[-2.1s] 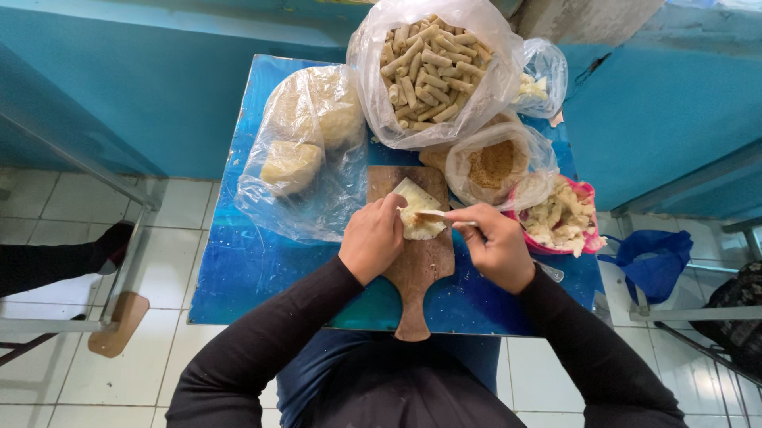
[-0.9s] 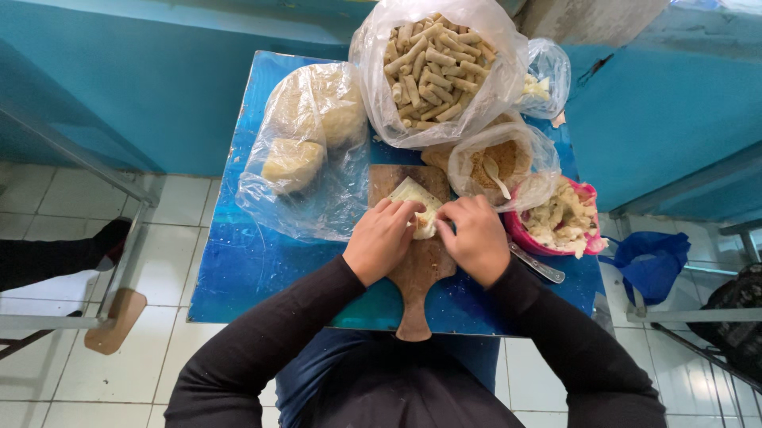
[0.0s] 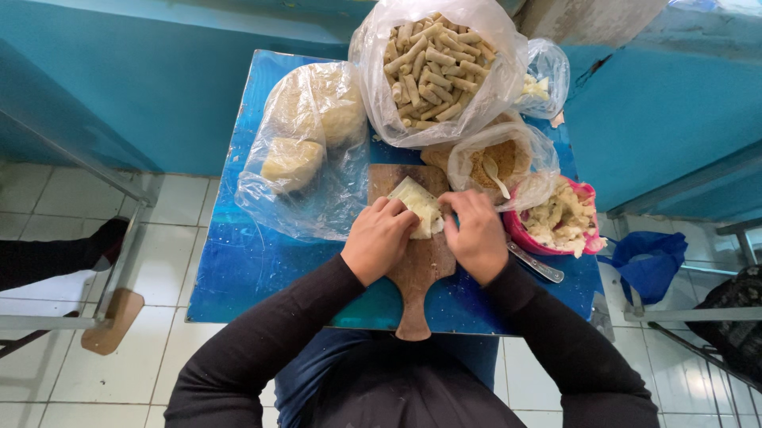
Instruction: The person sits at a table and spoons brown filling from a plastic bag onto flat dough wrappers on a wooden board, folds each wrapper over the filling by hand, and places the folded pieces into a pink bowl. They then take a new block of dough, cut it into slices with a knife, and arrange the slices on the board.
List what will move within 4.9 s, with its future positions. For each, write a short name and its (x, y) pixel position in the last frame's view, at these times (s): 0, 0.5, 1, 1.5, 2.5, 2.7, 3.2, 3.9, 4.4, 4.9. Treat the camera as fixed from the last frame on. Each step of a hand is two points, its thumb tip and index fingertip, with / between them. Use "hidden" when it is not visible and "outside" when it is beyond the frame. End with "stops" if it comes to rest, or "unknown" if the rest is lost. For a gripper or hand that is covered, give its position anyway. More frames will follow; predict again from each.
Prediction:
right hand: (444, 217)/(440, 201) (431, 230)/(427, 212) (433, 228)/(427, 212) (434, 228)/(430, 214) (430, 234)/(429, 225) (425, 224)/(426, 219) (427, 221)/(430, 214) (427, 223)/(426, 214) stops

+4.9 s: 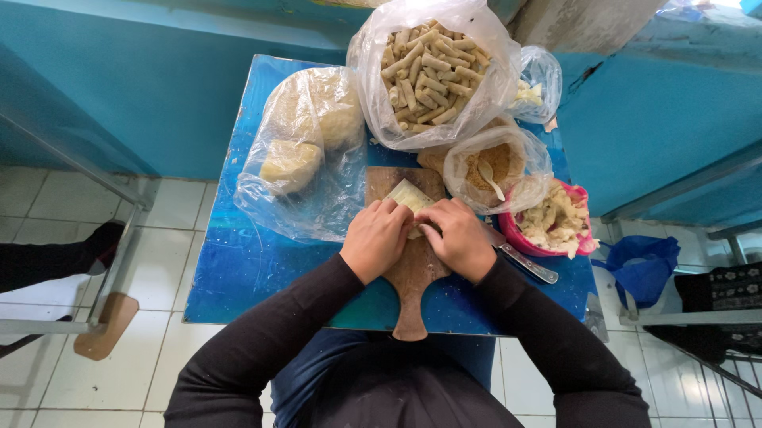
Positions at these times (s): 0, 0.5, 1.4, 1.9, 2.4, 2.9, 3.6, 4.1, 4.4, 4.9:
thin pale dough wrapper: (412, 204) (413, 204) (413, 204) (413, 204) (413, 203) (412, 202) (410, 198) (409, 194) (409, 192) (413, 188)
left hand: (409, 225)/(407, 222) (414, 227)/(406, 222) (407, 220)/(405, 214) (406, 218)/(404, 217) (407, 218)/(404, 215) (401, 216)/(403, 211) (403, 205)/(403, 201) (402, 203)/(399, 201) (400, 204)/(400, 200) (396, 198)/(401, 172)
right hand: (423, 228)/(420, 218) (424, 220)/(422, 216) (421, 223)/(422, 217) (422, 222)/(423, 217) (423, 214)/(424, 210) (421, 213)/(421, 209) (420, 205)/(419, 202) (420, 201)/(418, 197) (422, 205)/(415, 196) (425, 188)/(422, 178)

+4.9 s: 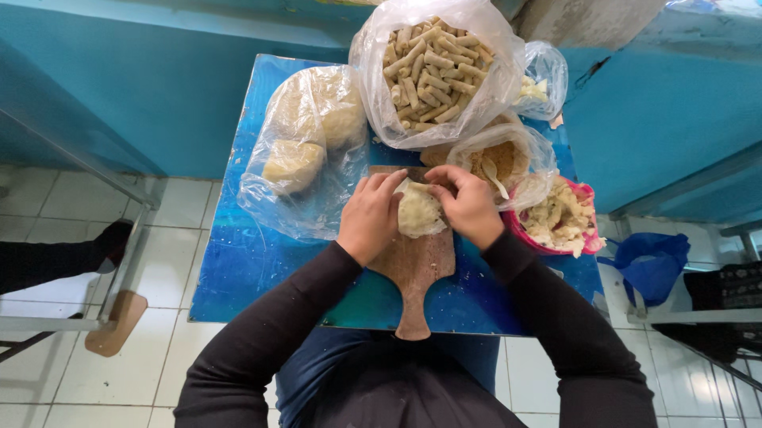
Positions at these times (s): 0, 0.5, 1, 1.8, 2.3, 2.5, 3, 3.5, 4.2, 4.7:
small white plastic spoon: (493, 176) (493, 176) (493, 176) (498, 166) (500, 161) (504, 154) (524, 161) (445, 208) stops
thin pale dough wrapper: (417, 187) (422, 200) (431, 203) hidden hidden hidden hidden hidden hidden hidden
left hand: (399, 197)/(404, 170) (415, 201)/(419, 193) (409, 194)/(415, 187) (405, 212)/(397, 209) (398, 221)/(386, 211) (398, 222)/(388, 211) (398, 222)/(393, 215) (401, 217)/(395, 205) (403, 217)/(401, 201) (404, 219)/(402, 201)
right hand: (429, 187)/(426, 176) (434, 203)/(430, 196) (444, 195)/(442, 202) (488, 182)/(504, 172) (498, 154)/(498, 145) (507, 143)/(506, 136) (548, 152)/(537, 155) (471, 205)/(462, 202) stops

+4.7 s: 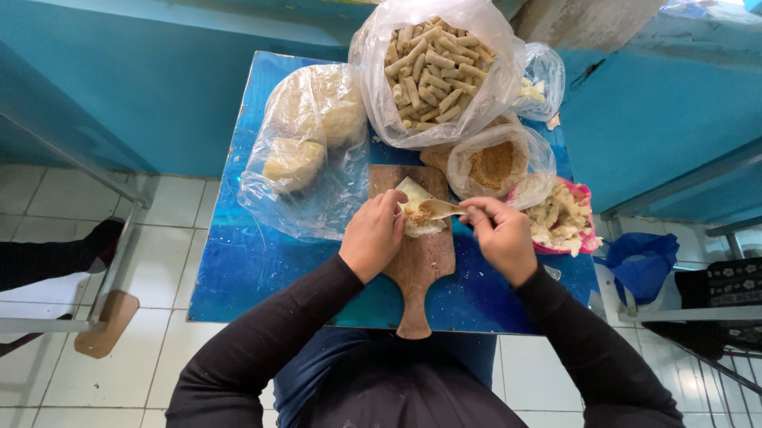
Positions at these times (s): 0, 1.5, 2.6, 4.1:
small white plastic spoon: (443, 210) (506, 167) stops
left hand: (403, 218)/(402, 201) (403, 220)/(404, 200) (405, 218)/(408, 199) (410, 219)/(411, 214)
right hand: (471, 210)/(462, 205) (553, 220)/(521, 216) (446, 226)/(450, 222) (429, 223)/(429, 218)

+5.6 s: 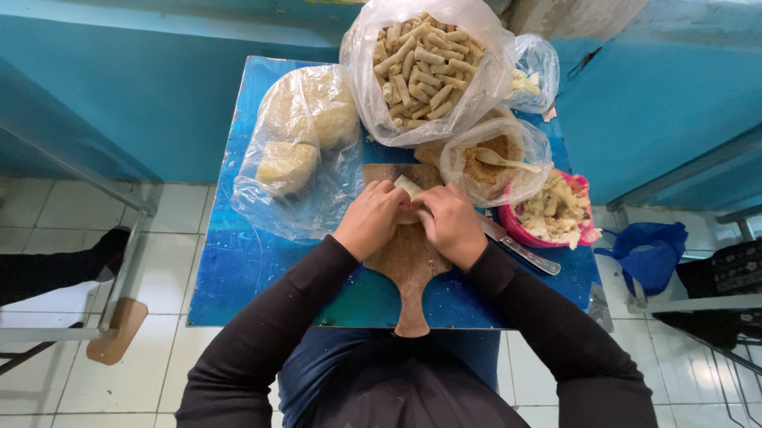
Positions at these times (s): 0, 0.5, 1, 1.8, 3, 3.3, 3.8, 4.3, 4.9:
small white plastic spoon: (500, 160) (500, 160) (500, 160) hidden (499, 144) (508, 154) (453, 209) (440, 222) (494, 183)
thin pale dough wrapper: (410, 196) (408, 193) (408, 188) (453, 86) hidden hidden hidden hidden hidden
thin pale dough wrapper: hidden (409, 212) (409, 212) (414, 200) (414, 229) stops
left hand: (397, 210)/(405, 203) (396, 205)/(402, 197) (396, 198)/(400, 191) (395, 196)/(391, 191) (395, 230)/(396, 213) (397, 238)/(394, 222) (389, 234)/(381, 221) (389, 237)/(381, 232) (397, 239)/(394, 232)
right hand: (420, 214)/(416, 204) (420, 198)/(413, 193) (424, 201)/(409, 191) (463, 104)/(464, 89) (500, 131)/(500, 128) (529, 139)/(523, 141) (490, 205)/(479, 201) (482, 247)/(459, 230) (437, 238)/(443, 232)

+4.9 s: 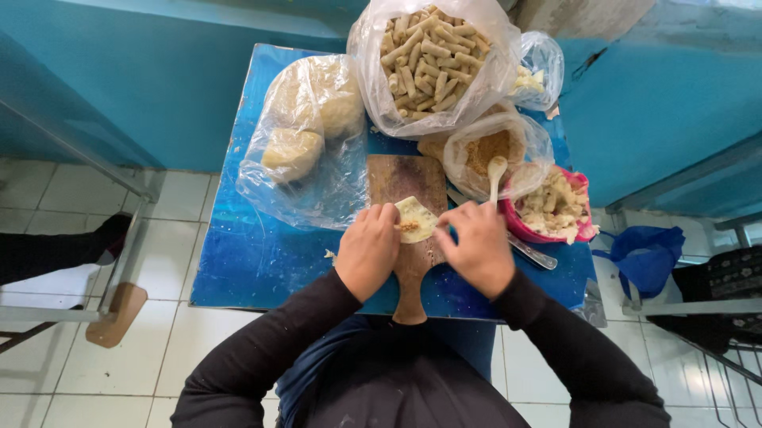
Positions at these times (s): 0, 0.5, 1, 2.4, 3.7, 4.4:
thin pale dough wrapper: (414, 221) (412, 218) (415, 216) (414, 215) (409, 207) (407, 205)
left hand: (398, 229)/(395, 223) (401, 230)/(407, 212) (393, 238)/(405, 228) (401, 219)/(400, 218) (397, 221)/(396, 218) (394, 212)/(397, 206)
right hand: (437, 230)/(443, 225) (429, 227)/(429, 214) (441, 228)/(433, 221) (419, 226)/(420, 213) (416, 218)/(411, 212) (413, 211)/(410, 205)

